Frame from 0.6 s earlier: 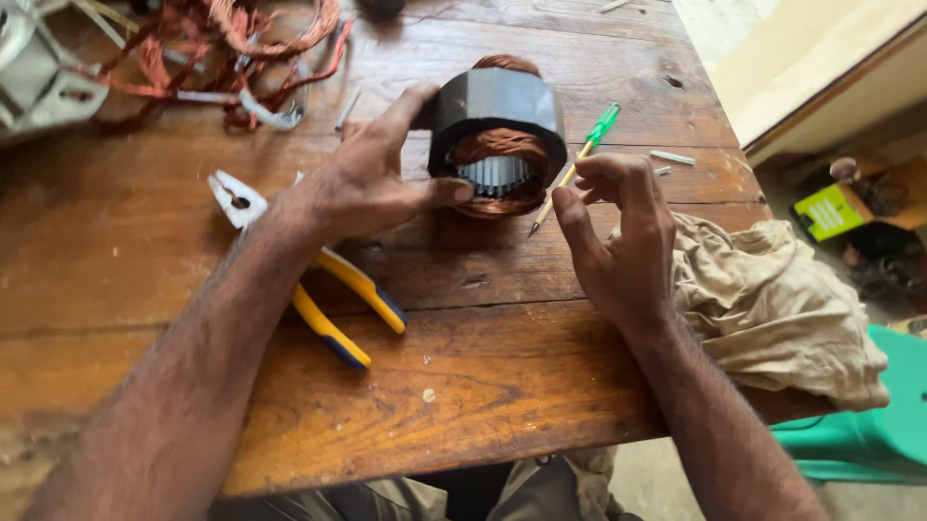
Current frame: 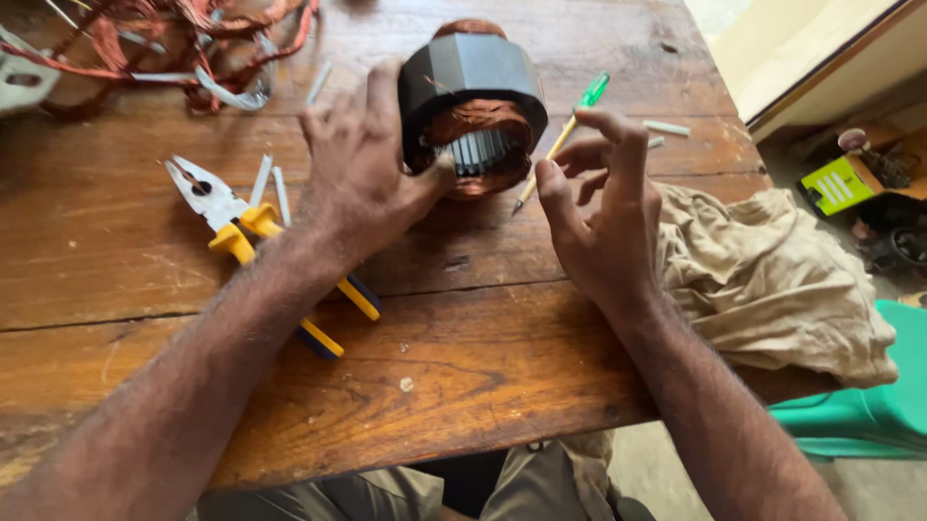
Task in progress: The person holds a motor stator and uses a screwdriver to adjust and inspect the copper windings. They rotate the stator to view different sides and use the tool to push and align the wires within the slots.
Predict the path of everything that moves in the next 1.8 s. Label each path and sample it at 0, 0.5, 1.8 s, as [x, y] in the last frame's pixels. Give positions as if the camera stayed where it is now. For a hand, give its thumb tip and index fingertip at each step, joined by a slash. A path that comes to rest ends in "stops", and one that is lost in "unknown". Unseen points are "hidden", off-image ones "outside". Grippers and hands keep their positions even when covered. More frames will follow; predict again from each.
left hand: [461, 165]/[396, 61] [459, 142]/[458, 86] [436, 146]/[411, 32]
right hand: [550, 164]/[588, 124] [491, 171]/[558, 47] [484, 133]/[530, 33]

